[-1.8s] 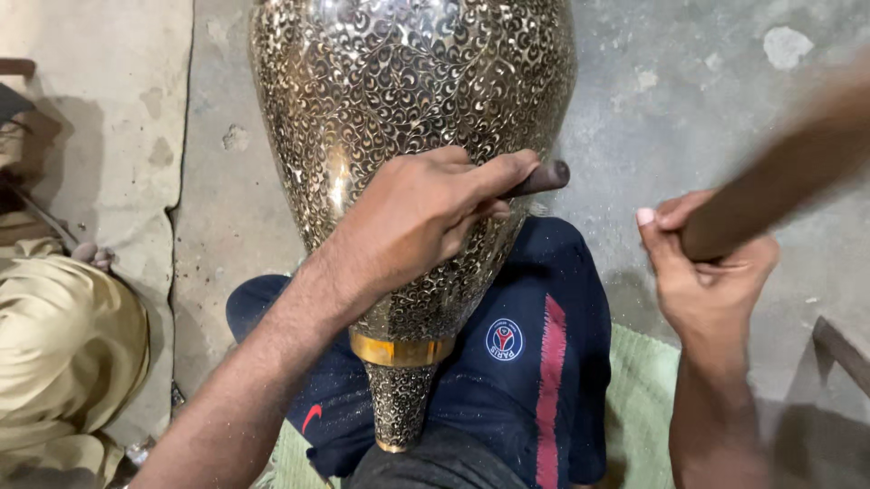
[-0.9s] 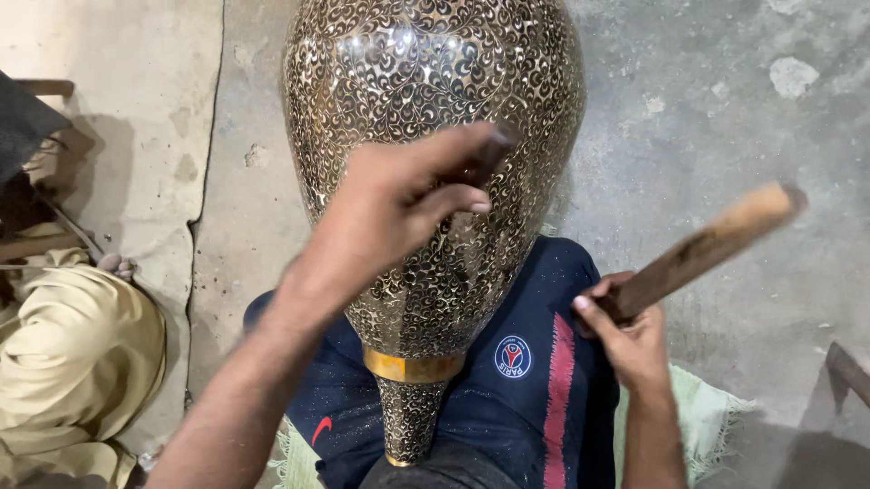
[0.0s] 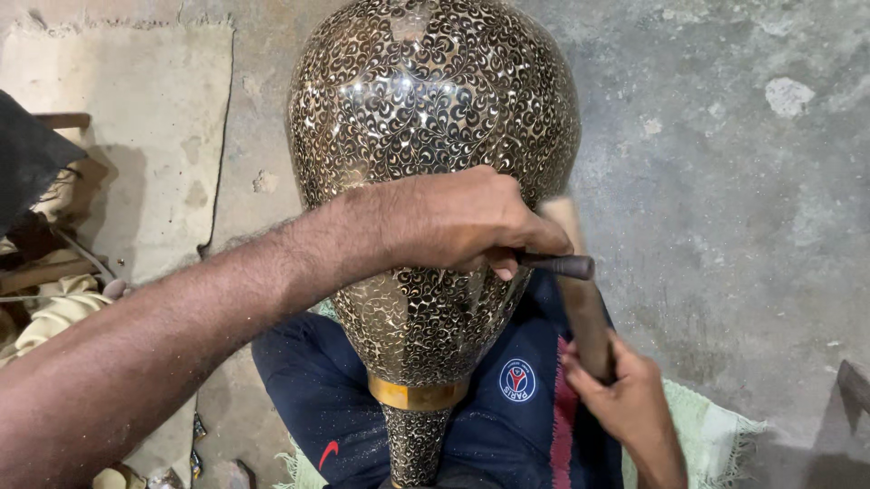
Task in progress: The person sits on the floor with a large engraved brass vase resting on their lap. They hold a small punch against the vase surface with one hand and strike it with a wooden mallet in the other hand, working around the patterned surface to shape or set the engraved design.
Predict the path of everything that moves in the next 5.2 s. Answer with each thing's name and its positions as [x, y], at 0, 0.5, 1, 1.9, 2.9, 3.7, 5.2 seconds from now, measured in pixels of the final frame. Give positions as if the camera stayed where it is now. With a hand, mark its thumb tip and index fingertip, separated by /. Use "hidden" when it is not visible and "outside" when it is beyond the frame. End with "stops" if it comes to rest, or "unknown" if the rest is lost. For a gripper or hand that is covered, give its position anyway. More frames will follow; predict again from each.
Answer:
wooden stick mallet: [579, 292] [649, 301] [689, 321] [727, 349] [702, 348] [605, 281] [696, 349]
left hand: [531, 274]/[552, 260] [519, 284]/[552, 257] [527, 284]/[550, 256] [531, 278]/[552, 266] [535, 274]/[565, 269] [540, 256]/[558, 250] [540, 269]/[574, 263]
right hand: [569, 359]/[580, 344] [587, 353]/[603, 349] [570, 359]/[588, 356] [577, 352]/[606, 356] [571, 353]/[602, 361] [560, 348]/[577, 322] [565, 353]/[588, 366]

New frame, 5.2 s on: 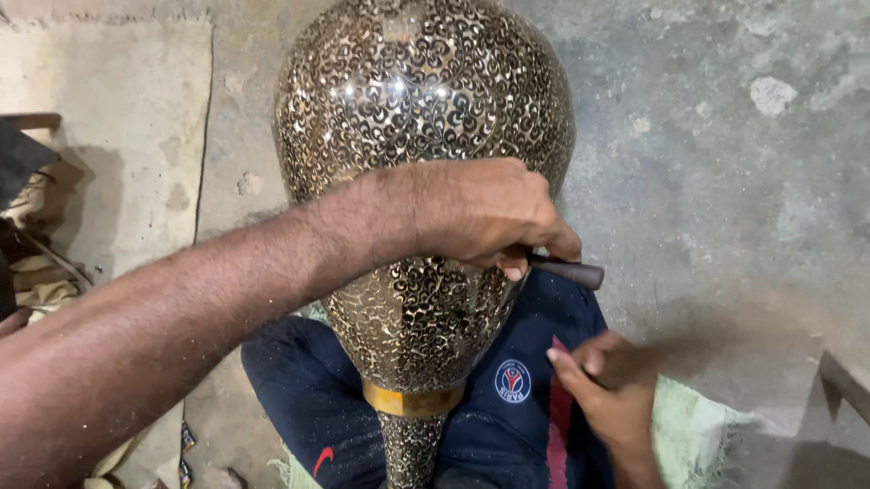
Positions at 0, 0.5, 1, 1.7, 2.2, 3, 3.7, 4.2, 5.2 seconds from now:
dark metal punch: [560, 269] [562, 265] [564, 251] [564, 248] [566, 254] [567, 249] [573, 223] [579, 96] [525, 162]
wooden stick mallet: [687, 346] [615, 296] [571, 313] [642, 285] [669, 318] [691, 323] [584, 289] [655, 267] [611, 129]
left hand: [534, 272]/[568, 266] [535, 264]/[556, 265] [538, 260]/[566, 242] [540, 262]/[567, 240] [540, 262]/[562, 245] [540, 262]/[576, 240] [542, 237]/[576, 219] [544, 137]/[557, 103] [512, 193]/[520, 136]
right hand: [558, 353]/[581, 366] [559, 352]/[583, 364] [539, 365]/[555, 364] [582, 346]/[603, 349] [576, 352]/[595, 356] [571, 347]/[587, 350] [554, 350]/[572, 348] [599, 332]/[617, 296] [674, 201]/[682, 179]

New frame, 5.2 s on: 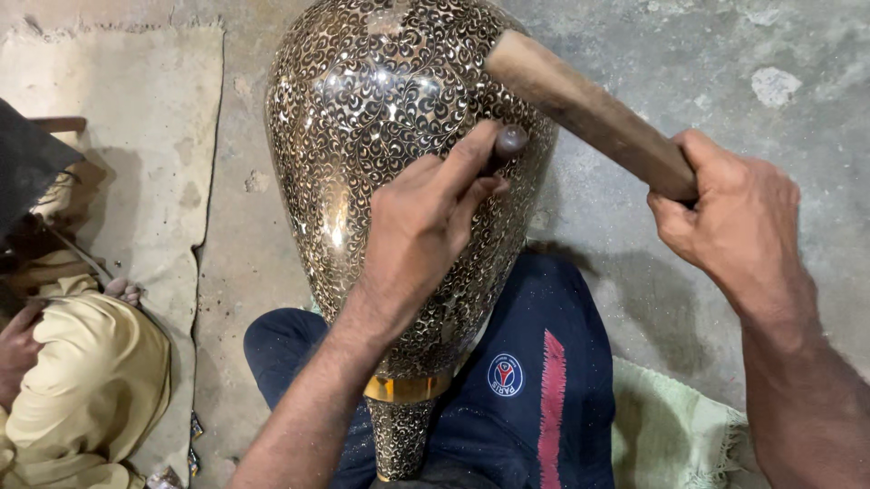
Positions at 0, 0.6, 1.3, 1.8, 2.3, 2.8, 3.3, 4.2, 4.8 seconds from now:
dark metal punch: [502, 149] [505, 145] [508, 146] [515, 146] [517, 150] [521, 150] [512, 155] [511, 158] [504, 150]
wooden stick mallet: [598, 120] [760, 80] [667, 113] [757, 91] [596, 125] [711, 120] [589, 116] [662, 116] [580, 141]
left hand: [492, 181]/[494, 123] [486, 172]/[500, 128] [489, 171]/[499, 124] [499, 181]/[505, 131] [509, 183]/[513, 151] [501, 175]/[521, 125] [481, 182]/[498, 132] [489, 186]/[502, 140] [484, 176]/[497, 125]
right hand: [662, 191]/[670, 169] [700, 168]/[701, 156] [680, 169]/[688, 160] [658, 175]/[674, 171] [654, 178]/[668, 168] [659, 177]/[672, 181] [653, 194]/[653, 171] [649, 177]/[665, 180] [643, 190]/[655, 173]

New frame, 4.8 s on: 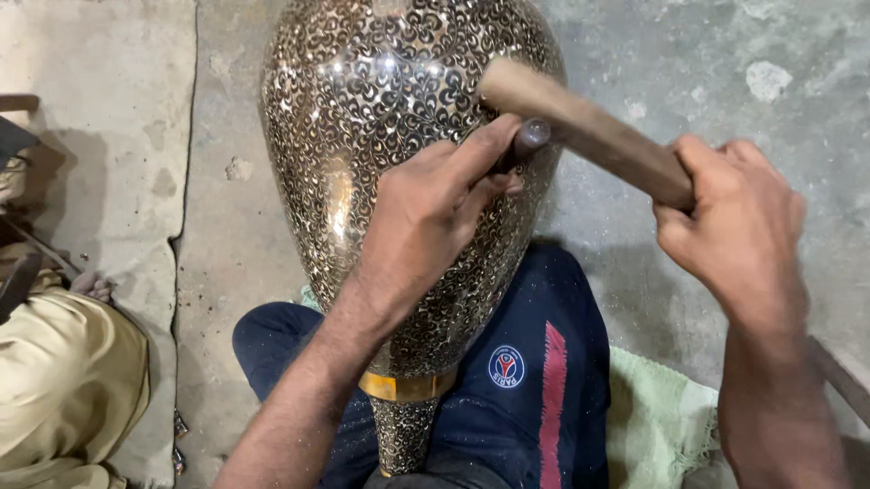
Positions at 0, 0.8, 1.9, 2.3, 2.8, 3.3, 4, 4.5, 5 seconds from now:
dark metal punch: [523, 143] [532, 139] [538, 142] [542, 144] [542, 148] [543, 191] [537, 209] stops
wooden stick mallet: [591, 133] [744, 82] [609, 109] [649, 123] [662, 164] [683, 289] [593, 211] [745, 213] [755, 231]
left hand: [500, 170]/[518, 117] [517, 164]/[531, 110] [525, 180]/[525, 144] [524, 179]/[539, 119] [519, 174]/[545, 123] [525, 223]/[554, 179] [515, 232]/[535, 191] stops
right hand: [655, 184]/[668, 168] [692, 178]/[697, 163] [662, 172]/[683, 155] [696, 176]/[712, 181] [712, 209]/[720, 198] [574, 335]/[588, 321] [627, 289]/[624, 270] [647, 269]/[655, 263] [645, 258]/[664, 265]

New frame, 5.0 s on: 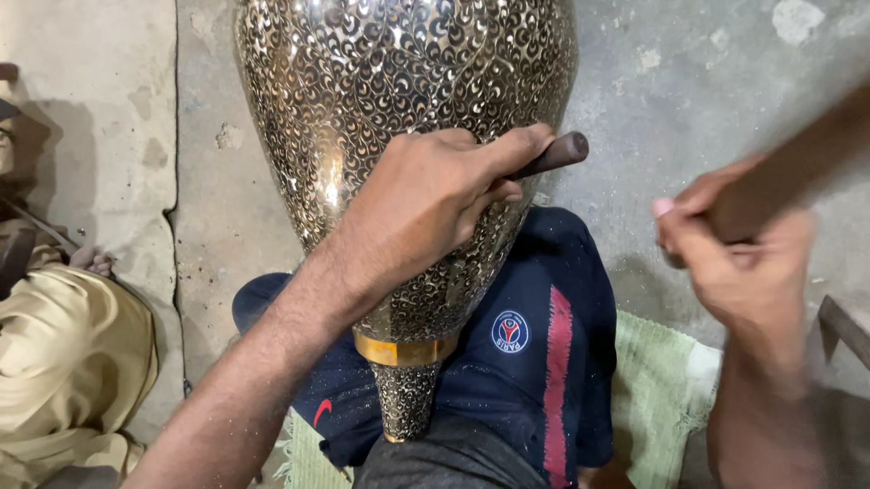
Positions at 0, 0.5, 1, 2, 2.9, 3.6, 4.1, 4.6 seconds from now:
dark metal punch: [546, 158] [543, 157] [538, 150] [560, 167] [563, 169] [564, 174] [567, 184] [567, 187]
wooden stick mallet: [788, 174] [785, 172] [669, 126] [755, 156] [781, 222] [635, 178] [644, 208] [692, 219]
left hand: [519, 176]/[546, 127] [517, 185]/[538, 134] [526, 179]/[553, 126] [530, 183]/[559, 147] [546, 189]/[574, 148] [541, 199]/[559, 164] [544, 196]/[571, 169] [538, 200]/[576, 169]
right hand: [662, 210]/[684, 217] [661, 211]/[677, 215] [647, 210]/[665, 204] [629, 226]/[644, 229] [648, 213]/[662, 218] [628, 220]/[645, 227] [645, 243]/[655, 238] [626, 255]/[637, 250]

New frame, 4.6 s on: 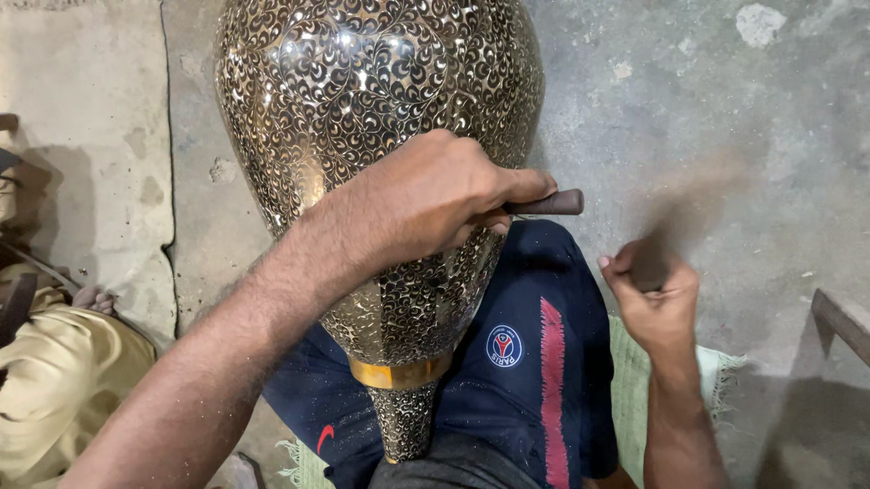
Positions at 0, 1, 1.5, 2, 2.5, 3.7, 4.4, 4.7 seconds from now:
dark metal punch: [542, 204] [340, 70] [130, 325] [264, 398] outside [227, 341] [252, 311] [298, 283]
wooden stick mallet: [673, 224] [571, 236] [646, 331] hidden hidden hidden [639, 353] [631, 318]
left hand: [515, 218]/[549, 185] [343, 142]/[330, 51] [169, 322]/[152, 316] [337, 404]/[289, 406] outside [254, 326]/[211, 318] [271, 336]/[260, 293] [319, 322]/[302, 264]
right hand: [612, 263]/[622, 258] [578, 284]/[585, 274] [631, 357]/[650, 354] [529, 390]/[526, 365] [372, 476]/[371, 449] [561, 311]/[564, 278] [636, 368]/[638, 364] [621, 367]/[638, 349]

